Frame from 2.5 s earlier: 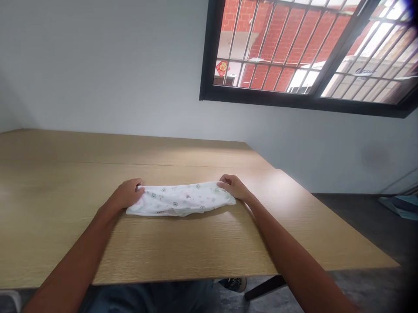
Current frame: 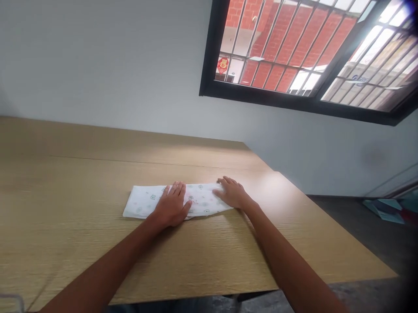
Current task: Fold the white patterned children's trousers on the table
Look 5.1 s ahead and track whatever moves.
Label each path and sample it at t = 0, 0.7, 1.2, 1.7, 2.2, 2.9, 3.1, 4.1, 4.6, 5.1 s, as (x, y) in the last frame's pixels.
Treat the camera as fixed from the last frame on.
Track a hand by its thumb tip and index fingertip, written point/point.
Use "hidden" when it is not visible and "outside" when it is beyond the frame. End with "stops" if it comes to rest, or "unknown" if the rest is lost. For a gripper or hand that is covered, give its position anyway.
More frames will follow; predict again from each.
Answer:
white patterned children's trousers: (193, 200) (185, 198) (183, 198) (184, 197) (188, 198) (198, 200) (198, 200) (169, 196) (171, 199) (184, 198)
left hand: (190, 200)/(184, 185) (187, 200)/(186, 183) (167, 198)/(159, 181) (153, 193)/(145, 178) (152, 193)/(149, 181) (167, 195)/(172, 193) (168, 187)/(176, 189) (157, 190)/(157, 174) (154, 192)/(157, 177) (182, 197)/(181, 183)
right hand: (216, 189)/(218, 182) (181, 196)/(182, 183) (200, 192)/(206, 180) (218, 187)/(222, 183) (224, 188)/(226, 182) (234, 179)/(234, 180) (229, 171)/(232, 176) (184, 217)/(183, 202) (195, 211)/(191, 206) (192, 213)/(196, 208)

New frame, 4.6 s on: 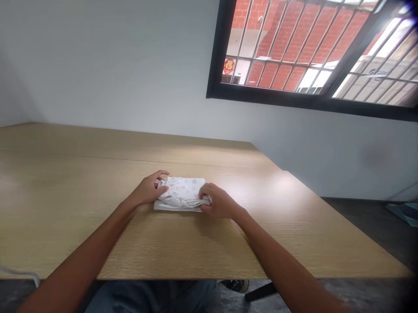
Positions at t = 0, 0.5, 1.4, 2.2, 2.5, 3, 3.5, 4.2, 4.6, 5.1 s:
white patterned children's trousers: (182, 194) (195, 193) (202, 199) (195, 198) (192, 199) (189, 192) (190, 189) (192, 191) (196, 196) (194, 197)
left hand: (167, 187)/(169, 174) (192, 192)/(191, 180) (202, 203)/(205, 187) (185, 200)/(184, 182) (175, 191)/(171, 172) (199, 228)/(202, 214) (177, 206)/(191, 199) (186, 198)/(186, 195) (190, 204)/(190, 187) (184, 190)/(186, 184)

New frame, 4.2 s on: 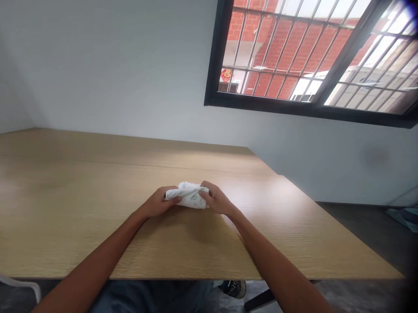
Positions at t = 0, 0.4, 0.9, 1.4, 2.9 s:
white patterned children's trousers: (188, 195) (192, 199) (191, 200) (197, 200) (190, 196)
left hand: (182, 201)/(182, 198) (186, 206)/(186, 190) (181, 194)/(183, 188) (199, 202)/(200, 188) (193, 205)/(201, 194)
right hand: (201, 192)/(203, 196) (205, 191)/(207, 192) (204, 194)/(203, 191) (203, 190)/(198, 189) (184, 206)/(186, 185)

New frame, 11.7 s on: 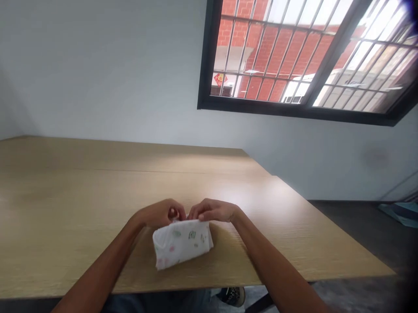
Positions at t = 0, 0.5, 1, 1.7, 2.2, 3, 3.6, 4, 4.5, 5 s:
white patterned children's trousers: (183, 243) (216, 284) (210, 289) (188, 238) (187, 239) (188, 241) hidden hidden (186, 224) (185, 227)
right hand: (198, 221)/(194, 224) (224, 239)/(209, 254) (235, 244)/(189, 245) (204, 191)/(205, 187) (199, 202)/(197, 193) (199, 202)/(198, 198) (279, 224)/(298, 223) unknown

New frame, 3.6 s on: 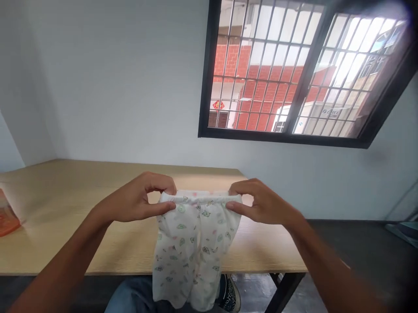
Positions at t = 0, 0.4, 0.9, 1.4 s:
white patterned children's trousers: (195, 245) (209, 249) (189, 230) (188, 236)
left hand: (176, 203)/(169, 206) (150, 200)/(168, 194) (177, 198)/(183, 196) (179, 198)/(181, 197)
right hand: (227, 206)/(239, 209) (246, 201)/(262, 199) (204, 199)/(204, 197) (203, 197)/(203, 194)

